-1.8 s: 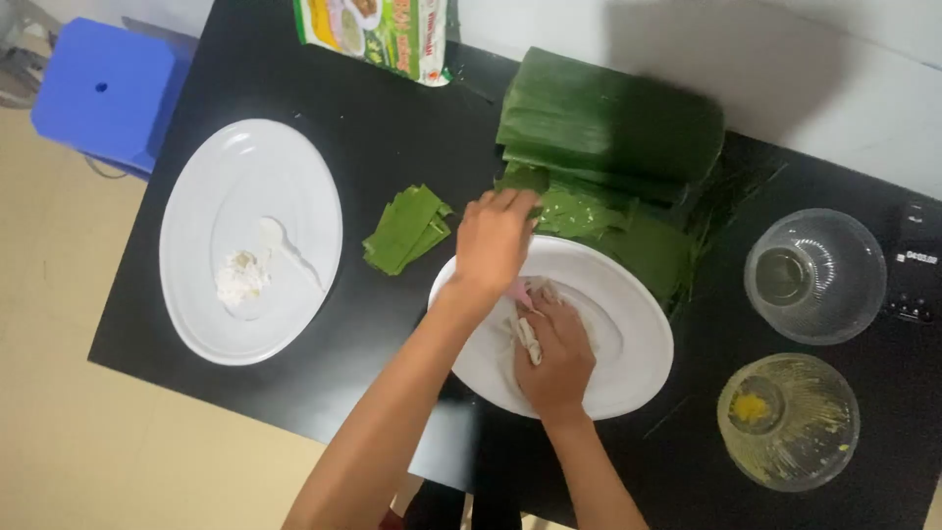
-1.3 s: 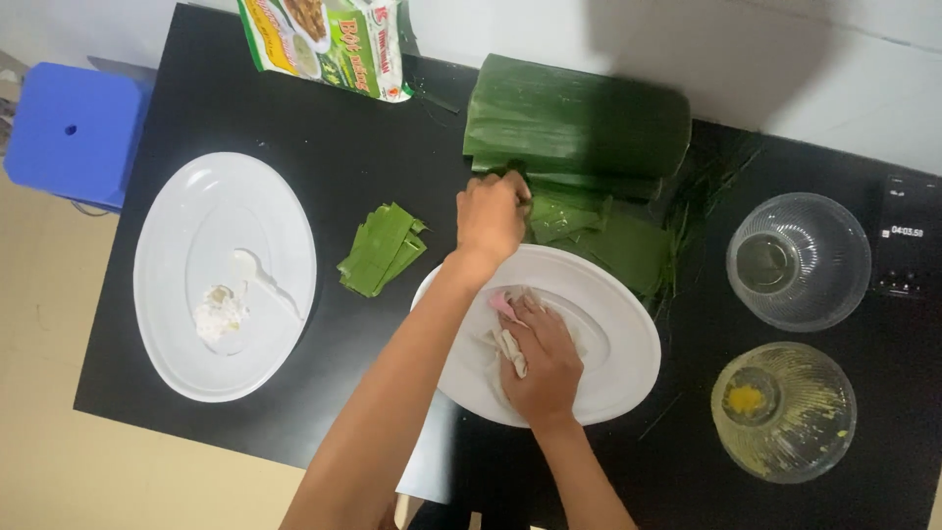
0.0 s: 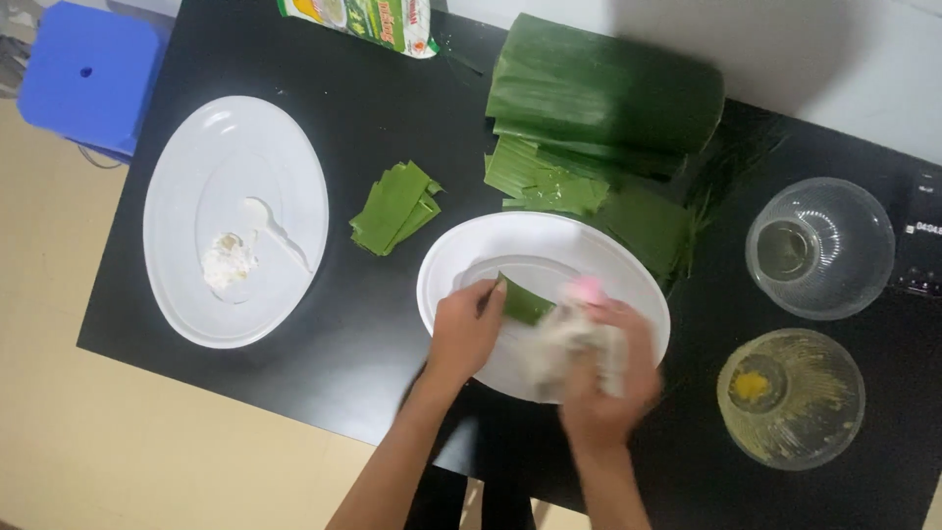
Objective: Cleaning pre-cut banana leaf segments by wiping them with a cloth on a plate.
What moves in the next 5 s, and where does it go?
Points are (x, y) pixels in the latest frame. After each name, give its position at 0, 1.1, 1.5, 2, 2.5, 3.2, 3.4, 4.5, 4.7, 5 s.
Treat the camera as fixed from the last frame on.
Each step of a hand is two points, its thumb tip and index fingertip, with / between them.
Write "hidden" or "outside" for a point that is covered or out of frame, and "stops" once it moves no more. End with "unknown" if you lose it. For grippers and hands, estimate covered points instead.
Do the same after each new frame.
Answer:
white and pink cloth: (571, 342) (528, 326) (527, 308) (555, 317) (650, 346) (522, 291) (526, 305) (565, 348) (518, 312) (520, 314)
banana leaf strip: (523, 302) (467, 285) (498, 281) (474, 277) (515, 308) (493, 283) (488, 291) (519, 312) (500, 308) (491, 314)
left hand: (500, 285)/(497, 317) (446, 283)/(443, 283) (498, 288)/(494, 290) (445, 288)/(447, 283) (496, 302)/(500, 298) (486, 291)/(468, 256) (466, 292)/(448, 260) (494, 317)/(508, 302) (505, 307)/(509, 289) (488, 317)/(487, 307)
right hand: (594, 334)/(588, 317) (534, 328)/(524, 293) (510, 363)/(508, 293) (550, 329)/(542, 286) (676, 357)/(678, 343) (514, 329)/(497, 272) (528, 325)/(513, 280) (575, 359)/(574, 318) (518, 352)/(503, 299) (520, 350)/(506, 301)

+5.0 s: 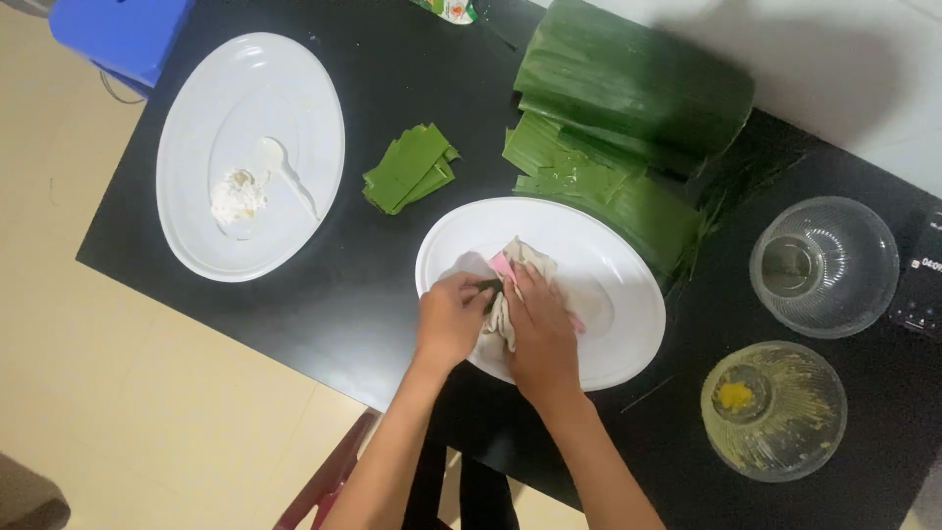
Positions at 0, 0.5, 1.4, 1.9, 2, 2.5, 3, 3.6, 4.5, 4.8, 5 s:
white and pink cloth: (518, 291) (512, 295) (509, 294) (508, 305) (508, 304) (510, 305) (611, 331) (590, 341) (535, 289) (552, 299) (552, 298)
banana leaf strip: (490, 287) (404, 181) (422, 146) (416, 162) stops
narrow banana leaf strip: hidden hidden hidden (548, 152) (550, 154) (537, 175) (518, 278) (530, 294) (508, 278) (516, 279) (517, 279)
left hand: (487, 291)/(487, 281) (378, 223)/(389, 203) (425, 181)/(410, 153) (543, 191)/(543, 161) (540, 193)/(545, 165) (511, 208)/(510, 197) (507, 298)/(487, 281) (486, 300)/(498, 294) (503, 278)/(491, 264) (501, 277)/(487, 262) (505, 271)/(486, 255)
right hand: (512, 328)/(507, 276) (510, 325)/(503, 282) (507, 322)/(496, 279) (503, 327)/(500, 285) (505, 324)/(501, 285) (504, 335)/(502, 282) (638, 342)/(648, 304) (617, 350)/(627, 316) (524, 304)/(516, 276) (539, 314)/(535, 278) (541, 313)/(533, 279)

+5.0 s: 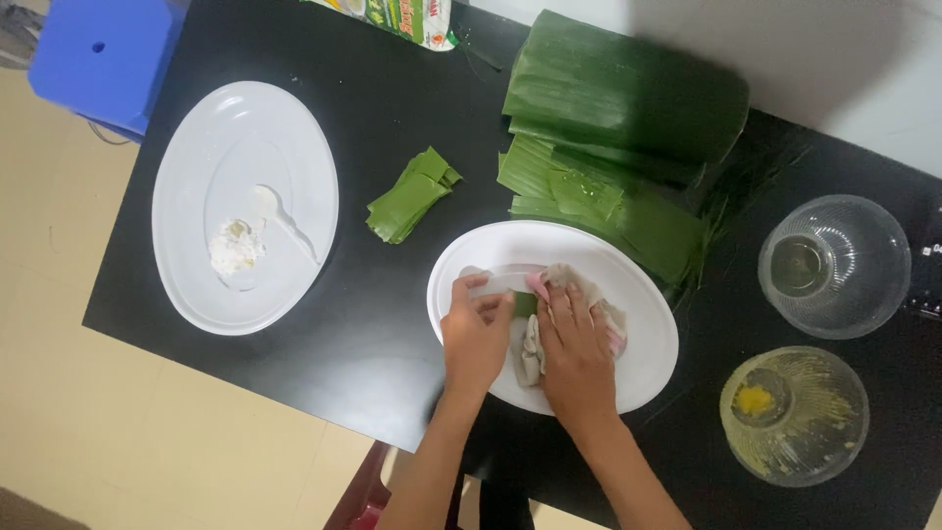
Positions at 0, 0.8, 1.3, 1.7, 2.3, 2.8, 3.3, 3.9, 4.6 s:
white and pink cloth: (559, 318) (557, 335) (549, 329) (551, 317) (532, 313) (540, 311) (594, 336) (536, 310) (534, 309)
narrow banana leaf strip: (523, 303) (505, 292) (506, 305) (493, 288) (481, 295) (473, 301) (497, 289) (505, 296) (463, 290)
left hand: (510, 297)/(489, 280) (478, 302)/(480, 294) (482, 304)/(479, 303) (462, 303)/(463, 291) (507, 311)/(496, 286) (447, 305)/(427, 285) (508, 325)/(507, 287) (512, 305)/(510, 298) (439, 295)/(444, 292)
right hand: (550, 333)/(538, 301) (576, 335)/(571, 302) (536, 340)/(531, 312) (562, 318)/(549, 296) (520, 337)/(510, 301) (534, 335)/(519, 303) (608, 350)/(607, 330) (537, 335)/(538, 299) (527, 334)/(511, 296)

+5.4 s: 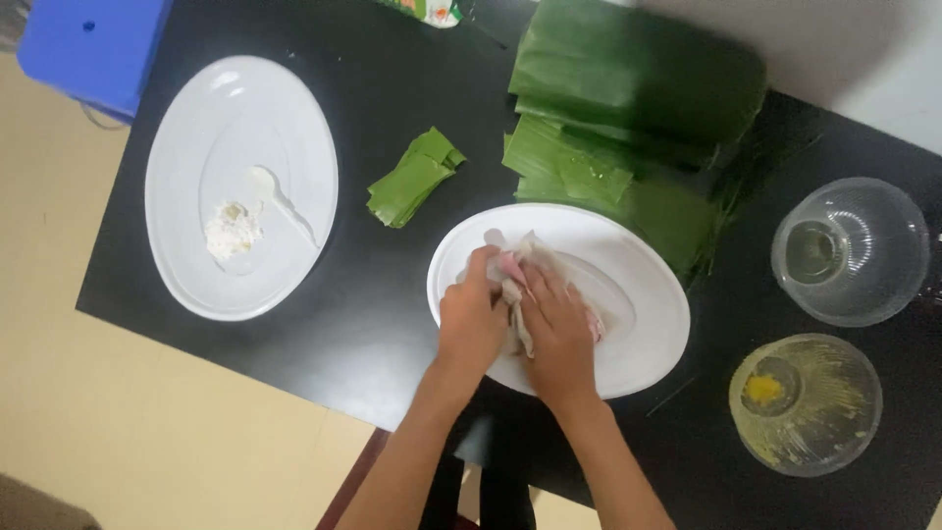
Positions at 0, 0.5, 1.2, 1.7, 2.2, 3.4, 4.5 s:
white and pink cloth: (530, 291) (526, 298) (536, 306) (535, 299) (566, 303) (543, 302) (583, 321)
narrow banana leaf strip: (439, 239) (420, 211) (409, 186) stops
short banana leaf piece: hidden hidden hidden (558, 162) (527, 250) (512, 291) (535, 294)
left hand: (503, 300)/(499, 255) (396, 220)/(397, 208) (573, 184)/(567, 146) (552, 170)/(552, 162) (527, 276)/(497, 201) (508, 295)/(508, 295) (513, 305)/(514, 300)
right hand: (528, 310)/(514, 286) (512, 317)/(506, 290) (513, 315)/(509, 292) (515, 308)/(509, 291) (573, 300)/(563, 289) (526, 324)/(519, 297) (597, 339)/(599, 299)

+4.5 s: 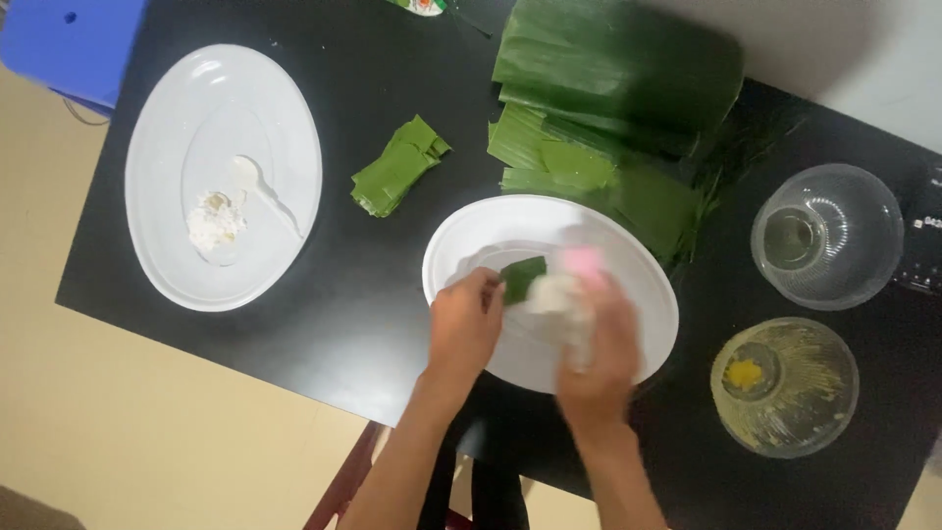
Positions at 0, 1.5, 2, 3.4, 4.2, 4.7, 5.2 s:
white and pink cloth: (567, 302) (565, 282) (577, 286) (543, 292) (580, 282) (542, 279) (553, 281)
short banana leaf piece: (521, 278) (511, 278) (494, 276) (502, 277) (503, 274) (498, 272) (488, 271)
left hand: (499, 289)/(500, 285) (515, 280)/(501, 263) (469, 276)/(459, 260) (513, 275)/(509, 276) (501, 268)/(497, 259) (504, 264)/(505, 270) (478, 274)/(472, 268)
right hand: (580, 319)/(582, 280) (536, 297)/(528, 268) (546, 303)/(542, 274) (529, 312)/(527, 313) (606, 290)/(594, 258) (525, 295)/(515, 268) (530, 289)/(520, 270)

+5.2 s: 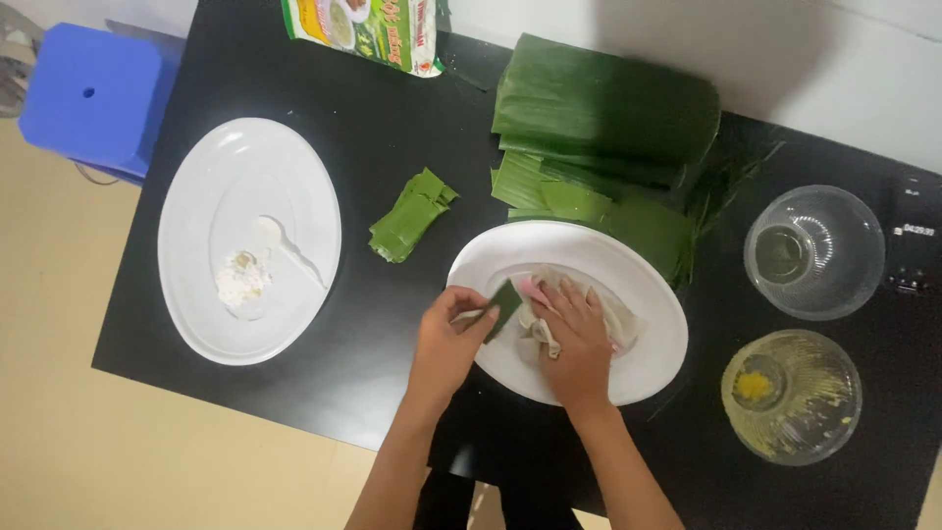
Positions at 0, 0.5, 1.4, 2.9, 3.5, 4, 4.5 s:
white and pink cloth: (562, 312) (582, 308) (552, 300) (549, 309) (552, 309) (549, 307) (544, 315)
short banana leaf piece: (500, 308) (533, 318) (521, 288) (409, 214) stops
wide banana leaf piece: hidden hidden hidden (578, 195) (577, 199) (543, 218) (522, 294)
left hand: (493, 312)/(486, 306) (546, 309)/(538, 305) (511, 301)/(517, 292) (559, 202)/(538, 168) (564, 206)/(542, 190) (514, 199)/(517, 196) (517, 302)/(513, 300)
right hand: (542, 321)/(530, 304) (593, 312)/(580, 295) (542, 323)/(536, 304) (536, 336)/(532, 293) (534, 339)/(532, 293) (539, 322)/(539, 289) (562, 331)/(553, 300)

